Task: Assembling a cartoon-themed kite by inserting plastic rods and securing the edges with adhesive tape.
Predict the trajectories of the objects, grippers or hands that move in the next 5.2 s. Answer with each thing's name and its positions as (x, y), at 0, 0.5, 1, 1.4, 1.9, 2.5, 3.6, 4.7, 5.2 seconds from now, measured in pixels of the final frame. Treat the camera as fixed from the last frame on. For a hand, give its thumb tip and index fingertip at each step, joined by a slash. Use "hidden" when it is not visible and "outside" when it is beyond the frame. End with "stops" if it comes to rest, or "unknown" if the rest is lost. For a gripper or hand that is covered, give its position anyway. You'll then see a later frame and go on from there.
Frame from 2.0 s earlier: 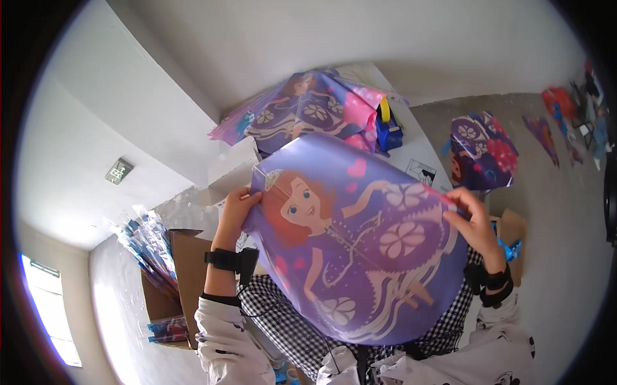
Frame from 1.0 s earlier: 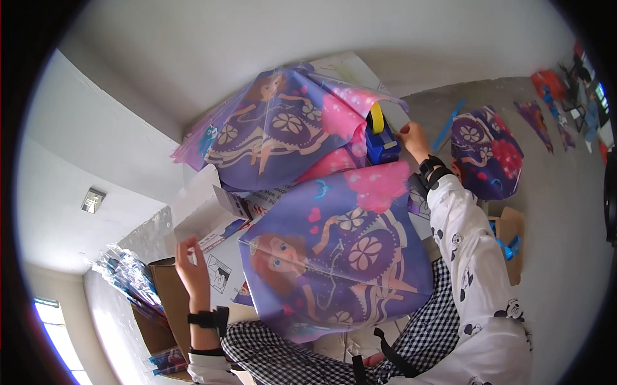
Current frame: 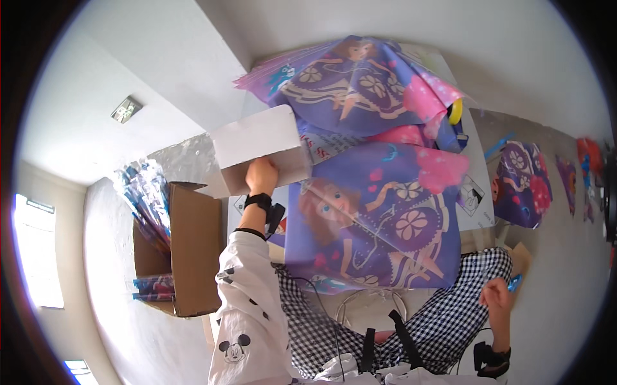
white tape dispenser box: (260, 154) (274, 178) (277, 161) (274, 164) (272, 173) (269, 181) (269, 161) (264, 169) (264, 169)
thin white plastic rod: (512, 220) (407, 221) (389, 209) (386, 209) (387, 209) (387, 210) (399, 216) (392, 298) (391, 301)
thin white plastic rod: (515, 218) (409, 218) (390, 207) (387, 208) (388, 208) (388, 209) (400, 215) (393, 296) (392, 299)
left hand: (272, 166)/(271, 165) (271, 175)/(267, 167) (262, 173)/(256, 164) (261, 173)/(257, 165) (269, 167)/(265, 158) (269, 181)/(268, 171) (286, 175)/(280, 175) (332, 259)/(335, 258) (332, 261)/(336, 259)
right hand: (487, 288)/(487, 290) (453, 244)/(455, 241) (412, 223)/(414, 215) (412, 220)/(413, 216) (412, 221)/(413, 217) (414, 222)/(413, 218) (426, 240)/(425, 238) (417, 317)/(420, 317) (420, 320)/(423, 320)

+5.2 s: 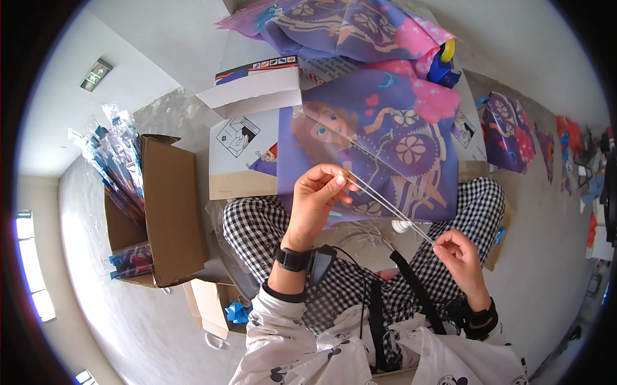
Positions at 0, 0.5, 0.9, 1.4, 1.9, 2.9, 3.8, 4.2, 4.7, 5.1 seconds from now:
thin white plastic rod: (407, 221) (414, 222) (421, 221) (414, 220) (408, 218) (408, 221) (414, 217) stops
thin white plastic rod: (408, 219) (415, 220) (422, 219) (415, 219) (409, 216) (409, 217) (415, 215) stops
left hand: (340, 176)/(344, 174) (346, 179)/(347, 175) (346, 181)/(347, 175) (328, 166)/(332, 159) (331, 167)/(334, 160) (342, 172)/(341, 167) (346, 179)/(342, 176) (346, 179)/(342, 175) (342, 179)/(343, 174) (337, 182)/(338, 177)
right hand: (435, 247)/(438, 246) (441, 246)/(446, 246) (453, 244)/(456, 245) (443, 242)/(447, 244) (439, 242)/(441, 244) (434, 243)/(437, 247) (447, 235)/(447, 238) (447, 232)/(448, 236) stops

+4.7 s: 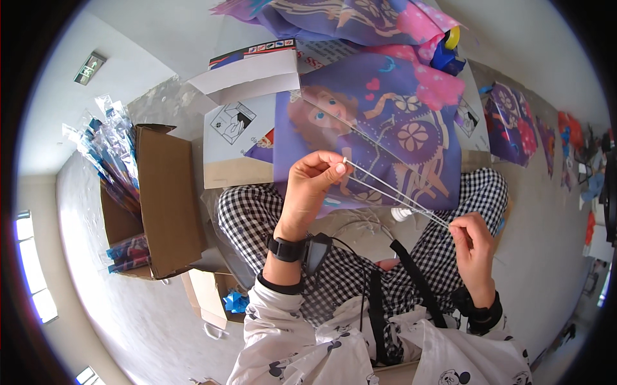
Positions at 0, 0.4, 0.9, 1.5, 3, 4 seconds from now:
thin white plastic rod: (416, 209) (416, 205) (416, 201) (416, 206) (404, 202) (407, 196)
thin white plastic rod: (417, 205) (417, 203) (417, 198) (417, 202) (404, 198) (407, 192)
left hand: (342, 166)/(343, 161) (336, 170)/(338, 164) (334, 161)/(339, 158) (345, 169)/(345, 165) (307, 150)/(315, 140) (337, 154)/(344, 150)

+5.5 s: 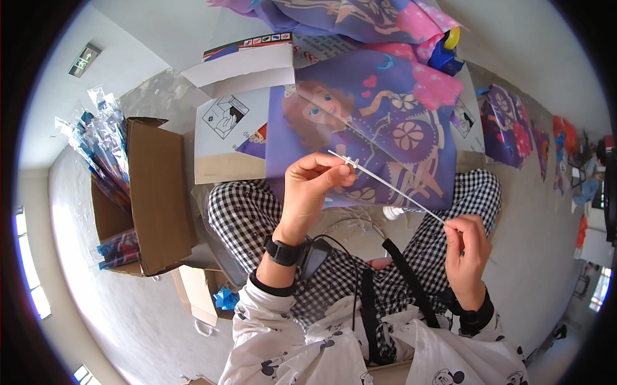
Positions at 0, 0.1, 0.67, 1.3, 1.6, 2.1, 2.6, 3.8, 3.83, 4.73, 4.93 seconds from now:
purple princess kite sheet: (363, 130) (363, 130) (363, 130) (363, 130) (366, 129) (358, 139) (346, 141) (360, 160) (360, 160) (371, 160) (372, 158)
thin white plastic rod: (410, 199) (410, 199) (403, 197) (379, 143) (415, 134) (414, 132) (425, 148) (454, 119) (454, 118) (446, 135) (446, 134)
thin white plastic rod: (410, 198) (410, 198) (404, 195) (380, 139) (417, 131) (416, 130) (427, 146) (458, 117) (457, 115) (449, 134) (450, 132)
left hand: (339, 166)/(341, 163) (340, 165)/(342, 163) (343, 171)/(344, 168) (345, 150)/(343, 134) (383, 183)/(379, 148) (338, 210)/(347, 186) (316, 172)/(287, 146) (311, 162)/(311, 135) (308, 163)/(311, 137) (373, 159)/(376, 130) (373, 158)/(376, 128)
right hand: (449, 224)/(452, 223) (447, 224)/(450, 224) (441, 206)/(442, 207) (398, 152)/(401, 154) (432, 141)/(435, 139) (428, 133)/(425, 123) (439, 157)/(436, 149) (464, 127)/(467, 127) (464, 125)/(467, 125) (456, 135)/(459, 134) (458, 137)/(462, 136)

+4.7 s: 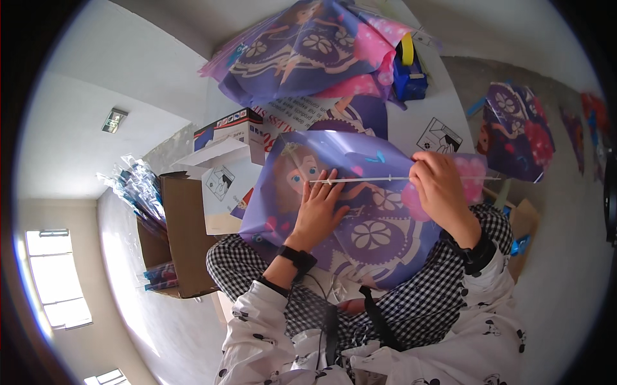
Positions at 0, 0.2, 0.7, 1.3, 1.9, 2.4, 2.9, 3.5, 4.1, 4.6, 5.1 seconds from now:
purple princess kite sheet: (345, 207) (346, 205) (345, 201) (327, 209) (330, 210) (342, 201) stops
thin white plastic rod: (403, 178) (405, 175) (393, 186) (351, 239) (374, 193) (452, 134) (381, 110) (362, 148) (374, 168) (379, 168) (381, 171)
thin white plastic rod: (403, 177) (405, 174) (391, 185) (349, 235) (372, 189) (452, 131) (375, 110) (360, 108) stops
left hand: (345, 207)/(343, 179) (345, 206)/(344, 177) (336, 208)/(336, 179) (326, 213)/(326, 183) (338, 207)/(349, 181) (393, 166)/(399, 138) (333, 178)/(333, 157) (311, 157)/(317, 159) (325, 162)/(331, 168) (326, 164)/(332, 169) (324, 170)/(329, 175)
right hand: (417, 174)/(419, 173) (423, 175)/(427, 174) (405, 186)/(408, 183) (379, 226)/(381, 229) (387, 196)/(386, 201) (469, 141)/(470, 141) (390, 107)/(391, 106) (376, 147)/(373, 133) (335, 169)/(331, 158) (337, 173)/(341, 162) (335, 180)/(335, 167)

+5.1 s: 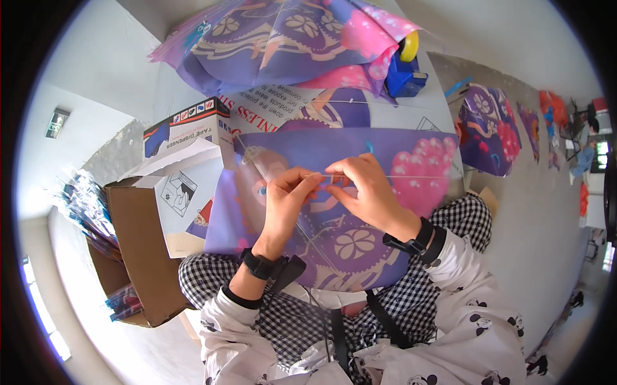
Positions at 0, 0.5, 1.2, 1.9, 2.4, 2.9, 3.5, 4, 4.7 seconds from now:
thin white plastic rod: (384, 176) (387, 143) (390, 141) stops
left hand: (316, 175)/(321, 180) (288, 154)/(293, 158) (322, 165)/(316, 142) (325, 166)/(325, 140) stops
right hand: (330, 187)/(332, 173) (364, 153)/(367, 145) (369, 147)/(375, 139) (373, 147)/(377, 136) (377, 144)/(380, 136) (383, 142)/(386, 137) (386, 143)/(389, 139) (393, 142)/(396, 139) (394, 149)/(396, 142)

